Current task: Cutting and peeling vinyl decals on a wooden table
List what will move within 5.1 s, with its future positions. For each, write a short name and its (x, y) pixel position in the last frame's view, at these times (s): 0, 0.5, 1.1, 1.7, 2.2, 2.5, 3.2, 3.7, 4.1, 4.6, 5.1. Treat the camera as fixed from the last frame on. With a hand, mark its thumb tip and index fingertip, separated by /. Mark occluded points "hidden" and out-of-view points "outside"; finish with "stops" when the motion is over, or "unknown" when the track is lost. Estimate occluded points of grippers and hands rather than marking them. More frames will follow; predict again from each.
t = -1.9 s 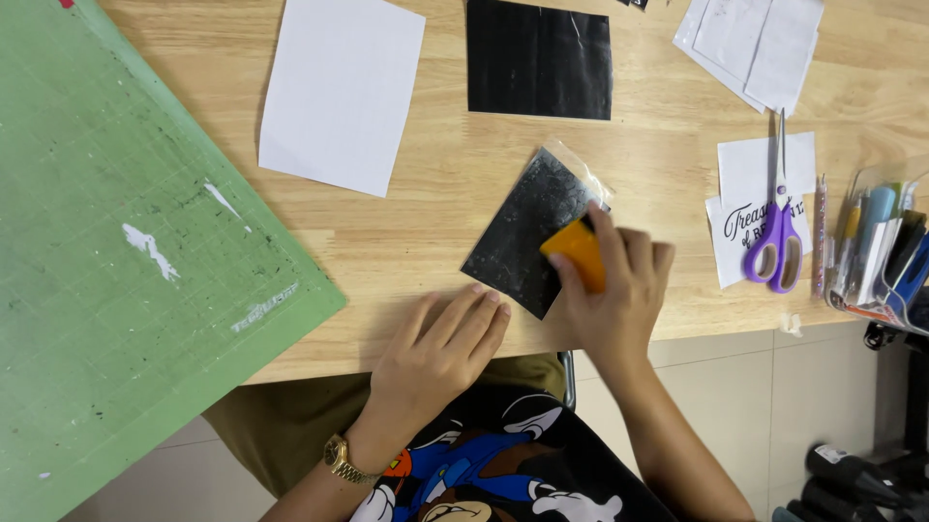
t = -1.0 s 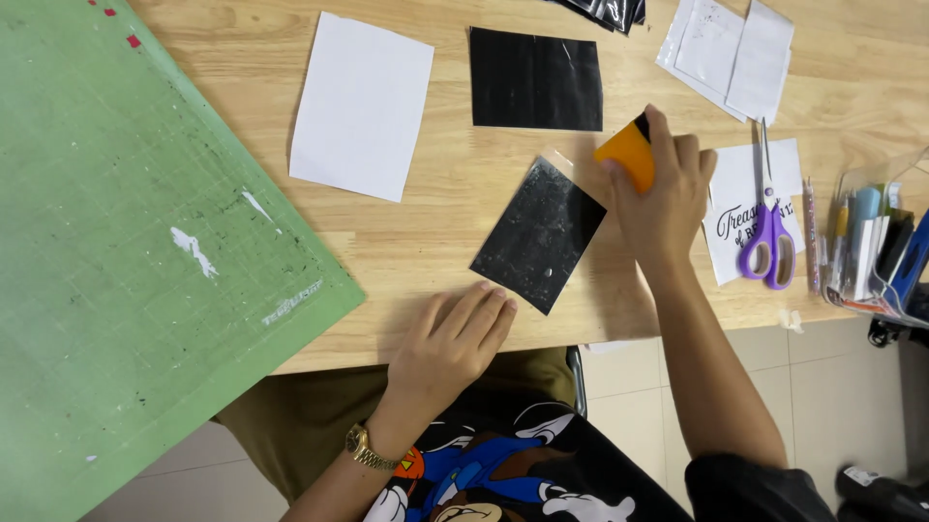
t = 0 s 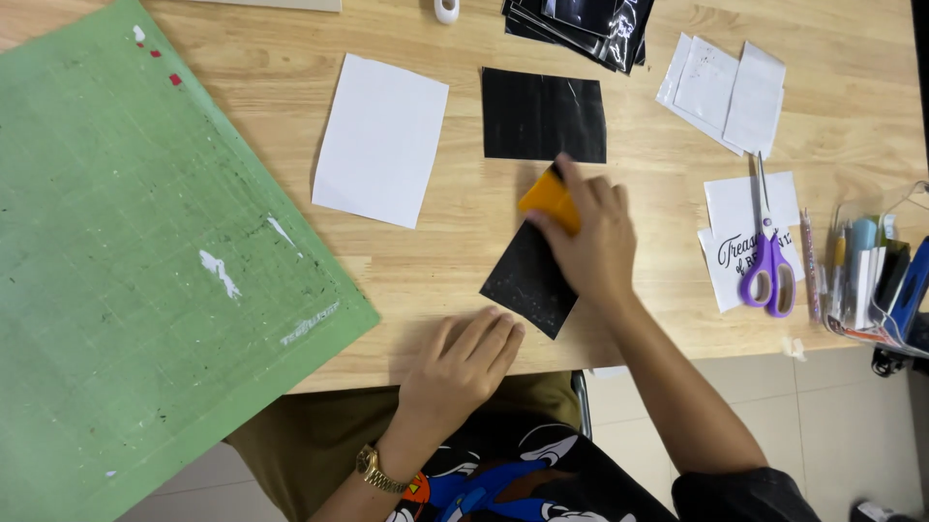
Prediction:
orange squeegee: (550, 199) (531, 248) (549, 282) (574, 327) (625, 353) (629, 351) (632, 351) (652, 310) (660, 317) stops
black vinyl sheet with clear transfer tape: (534, 271) (534, 271) (534, 271) (534, 271) (534, 271) (534, 271) (534, 271) (534, 271) (543, 257) (545, 257) (552, 252)
left hand: (504, 343)/(516, 329) (504, 338)/(515, 328) (504, 340)/(517, 327) (515, 350)/(521, 328) (557, 350)/(553, 324) (557, 346)/(555, 332) (554, 343)/(554, 325) (553, 339)/(554, 336) (554, 313)/(553, 319) (550, 306)/(550, 314) (528, 272)/(535, 286)
right hand: (530, 215)/(561, 162) (509, 259)/(540, 205) (535, 283)/(560, 237) (555, 334)/(577, 285) (597, 357)/(625, 316) (601, 355)/(625, 316) (605, 354)/(627, 315) (641, 306)/(654, 294) (542, 330)/(553, 323) (553, 320)/(556, 323) (563, 330)/(567, 338)

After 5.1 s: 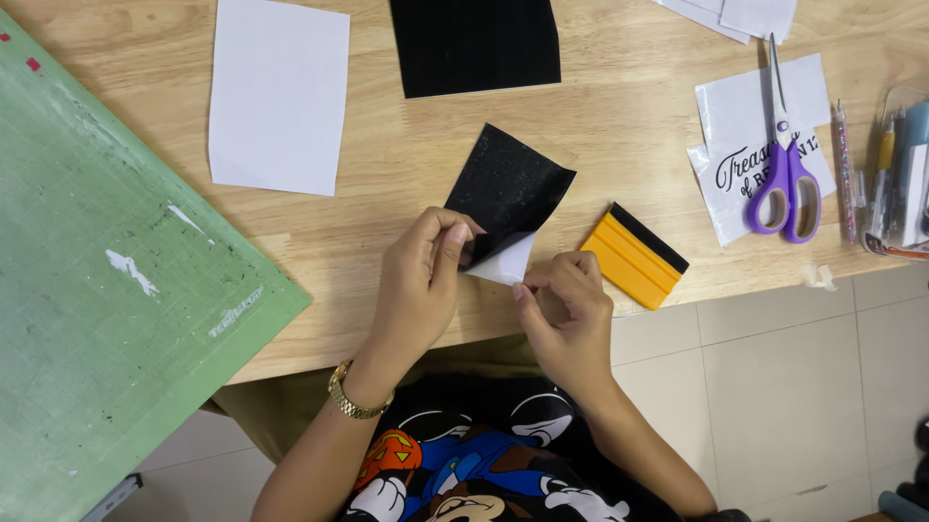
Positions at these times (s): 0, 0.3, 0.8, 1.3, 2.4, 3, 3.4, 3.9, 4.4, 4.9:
black vinyl sheet with clear transfer tape: (505, 194) (507, 191) (502, 188) (499, 184) (466, 135) (423, 123) (347, 210) (352, 219) (447, 226) (425, 201)
white backing paper: (505, 261) (512, 256) (520, 241) (518, 238) (511, 220) (628, 298) (768, 350) hidden hidden hidden
left hand: (458, 225)/(471, 239) (451, 203)/(464, 220) (437, 166)/(452, 186) (438, 158)/(458, 181) (392, 56)/(404, 86) (267, 1)/(286, 50) (219, 73)/(243, 115) (268, 132)/(291, 156) (359, 188)/(378, 202) (391, 295)/(424, 281)
right hand: (516, 284)/(521, 292) (518, 292)/(523, 299) (529, 292)/(534, 303) (525, 293)/(530, 304) (545, 294)/(549, 305) (708, 374)/(699, 378) (835, 386)/(824, 393) (695, 289)/(695, 288) (763, 321)/(767, 310) (473, 293)/(488, 269)

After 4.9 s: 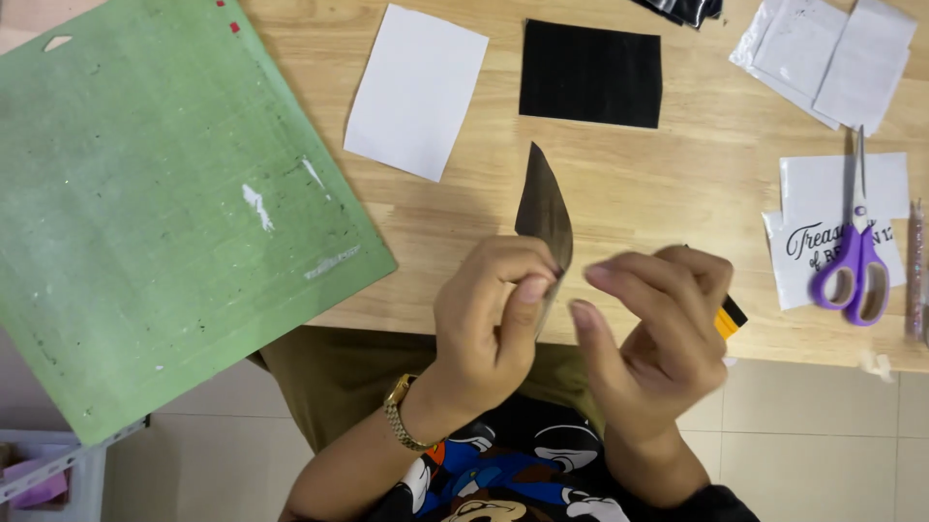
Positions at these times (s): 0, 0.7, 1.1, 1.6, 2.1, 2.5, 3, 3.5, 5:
black vinyl sheet with clear transfer tape: (544, 215) (528, 223) (540, 264) (523, 293) (525, 294) (531, 289) (523, 286) stops
left hand: (529, 279)/(547, 278) (528, 288)/(546, 289) (456, 302)/(469, 287) (442, 279)/(416, 269) (442, 292)/(422, 275) (465, 325)/(441, 314) (476, 345)/(449, 336) (480, 344)/(458, 333) (473, 355)/(485, 342)
right hand: (582, 299)/(597, 282) (560, 287)/(557, 286) (520, 338)/(514, 338) (569, 371)/(559, 379) (580, 350)/(570, 353) (498, 364)/(517, 349) (487, 346)/(503, 336) (503, 339)/(500, 335) (527, 302)/(526, 310)

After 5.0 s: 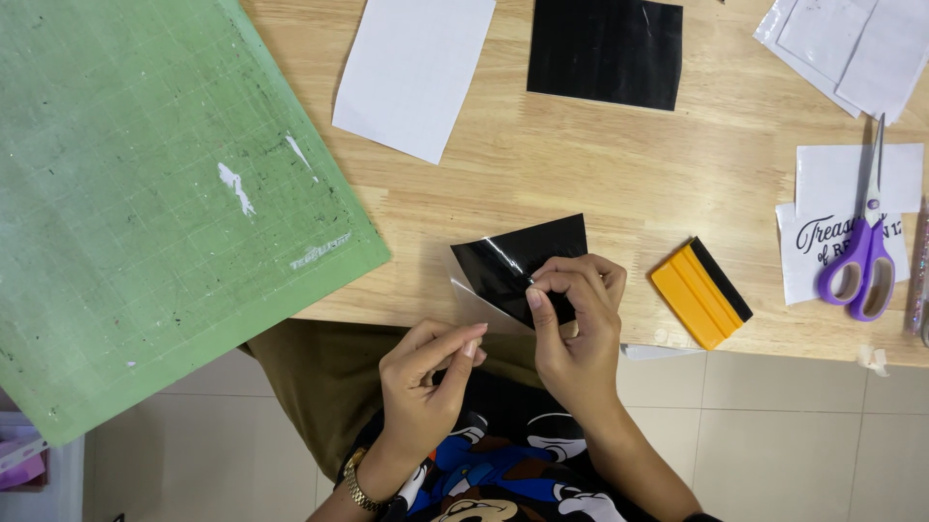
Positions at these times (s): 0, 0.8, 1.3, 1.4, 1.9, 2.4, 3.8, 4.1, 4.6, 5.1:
black vinyl sheet with clear transfer tape: (525, 265) (526, 264) (528, 263) (530, 262) (528, 263) (525, 265) (522, 246) (517, 235) stops
left hand: (473, 342)/(487, 329) (474, 346)/(486, 331) (473, 344)/(487, 335) (475, 345)/(489, 335) (471, 341)/(463, 330) (444, 321)/(455, 296) (441, 310)/(468, 308) (441, 312)/(468, 307) (440, 311)/(471, 304) (442, 315)/(475, 299)
right hand: (534, 287)/(531, 296) (549, 273)/(544, 283) (556, 274)/(552, 284) (559, 270)/(553, 281) (496, 327)/(503, 332) (482, 326)/(487, 332) (499, 295)/(504, 299) (514, 275)/(517, 282) (522, 259)/(525, 269) (498, 293)/(513, 291)

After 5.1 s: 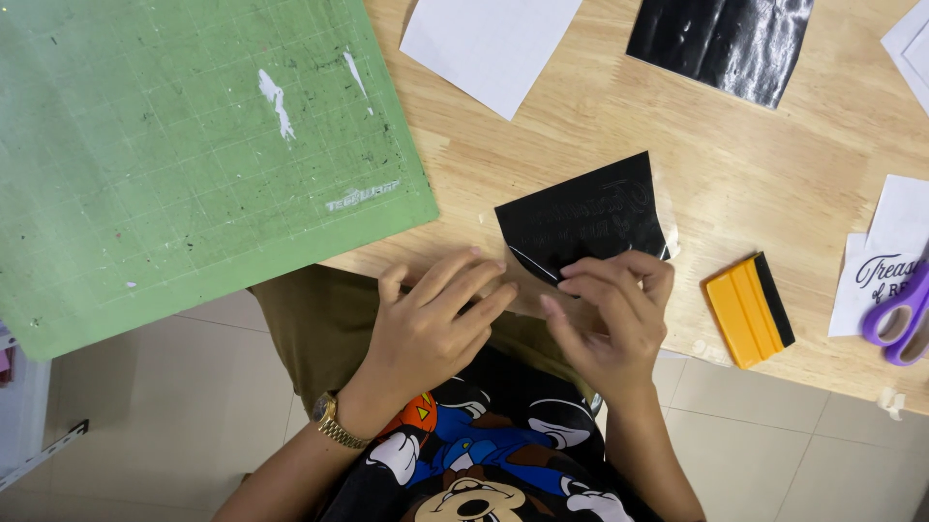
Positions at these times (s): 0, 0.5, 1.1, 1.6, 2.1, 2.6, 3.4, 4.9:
black vinyl sheet with clear transfer tape: (584, 220) (572, 235) (562, 237) (566, 242) (570, 233) (596, 232) (604, 228) (616, 229)
left hand: (480, 298)/(520, 287) (494, 294)/(490, 270) (471, 253)/(461, 183) (476, 252)/(461, 183) (480, 251)/(464, 188) (522, 292)/(503, 231) (548, 308)/(556, 264) (549, 310)/(540, 260)
right hand: (547, 285)/(563, 285) (552, 307)/(551, 324) (532, 337)/(531, 325) (547, 352)/(546, 337) (530, 329)/(538, 304) (566, 301)/(570, 300) (578, 292)/(569, 294) (605, 290)/(602, 289)

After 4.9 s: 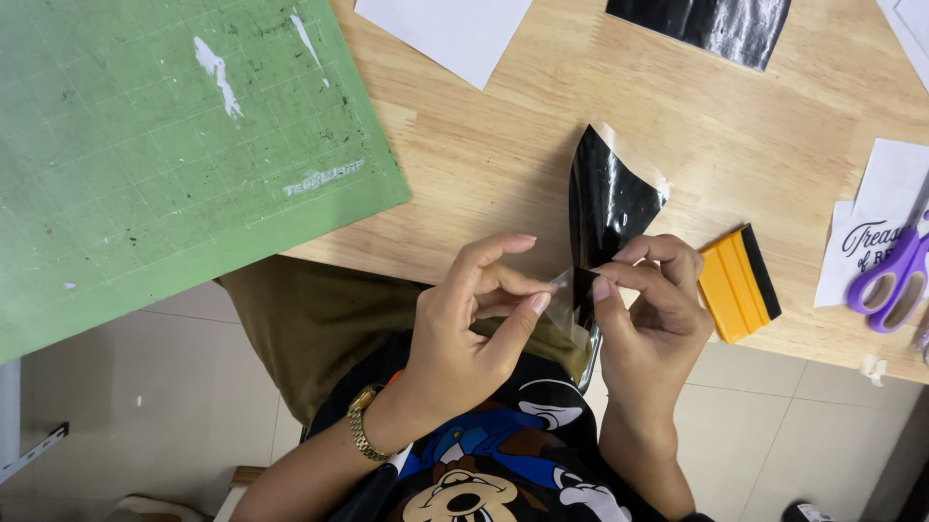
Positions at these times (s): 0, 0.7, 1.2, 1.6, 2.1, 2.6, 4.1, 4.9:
black vinyl sheet with clear transfer tape: (610, 210) (610, 212) (613, 211) (611, 205) (614, 211) (609, 229) (619, 225) (639, 227)
left hand: (541, 299)/(530, 246) (529, 291)/(516, 239) (522, 282)/(505, 236) (516, 265)/(533, 264) (552, 303)/(544, 270) (557, 300)/(564, 274) (544, 281)/(552, 239) (535, 251)/(543, 249)
right hand: (598, 275)/(595, 273) (607, 270)/(603, 265) (608, 268)/(603, 265) (564, 303)/(592, 261) (575, 297)/(611, 265) (591, 320)/(639, 268) (588, 286)/(594, 259) (571, 285)/(575, 235)

